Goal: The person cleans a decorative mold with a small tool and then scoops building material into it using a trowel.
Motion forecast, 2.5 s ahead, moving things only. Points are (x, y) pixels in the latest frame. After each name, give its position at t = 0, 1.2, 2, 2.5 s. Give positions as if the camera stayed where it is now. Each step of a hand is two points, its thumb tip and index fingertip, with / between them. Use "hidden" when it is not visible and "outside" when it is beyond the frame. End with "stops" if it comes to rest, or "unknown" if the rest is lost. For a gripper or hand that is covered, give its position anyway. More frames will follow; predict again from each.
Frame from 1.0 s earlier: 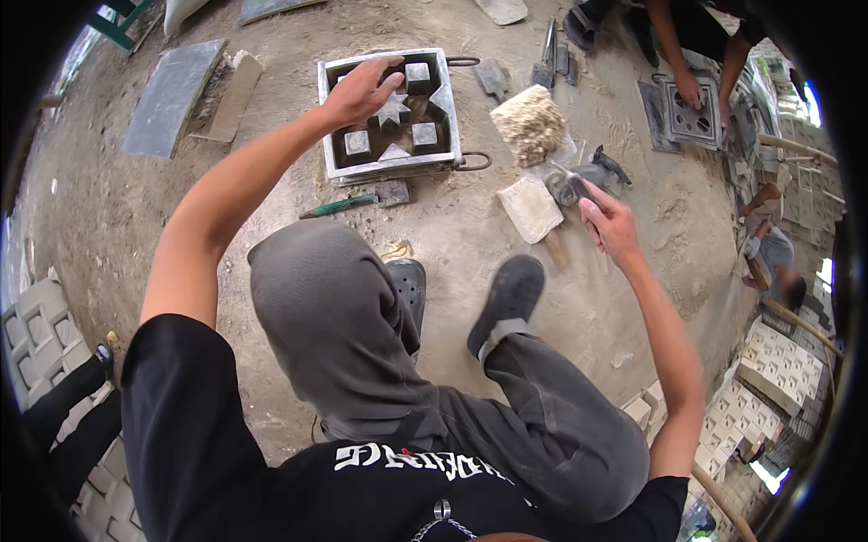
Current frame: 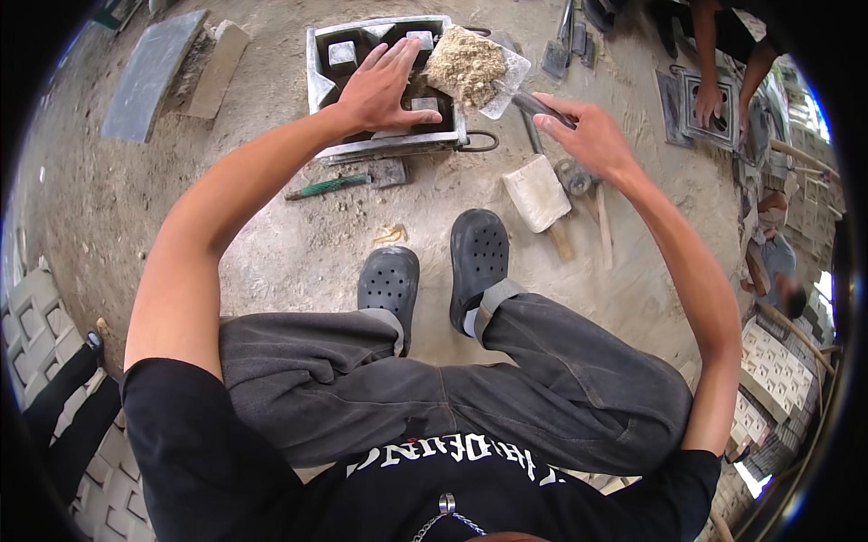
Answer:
metal trowel with dark handle: (498, 83) (510, 103) (512, 104) (504, 85)
left hand: (435, 116)/(416, 38) (446, 144)/(426, 72) (455, 169)/(462, 107) (451, 169)/(469, 116)
right hand: (540, 119)/(537, 96) (560, 143)/(557, 120) (562, 140)/(557, 118) (554, 117)/(551, 97)

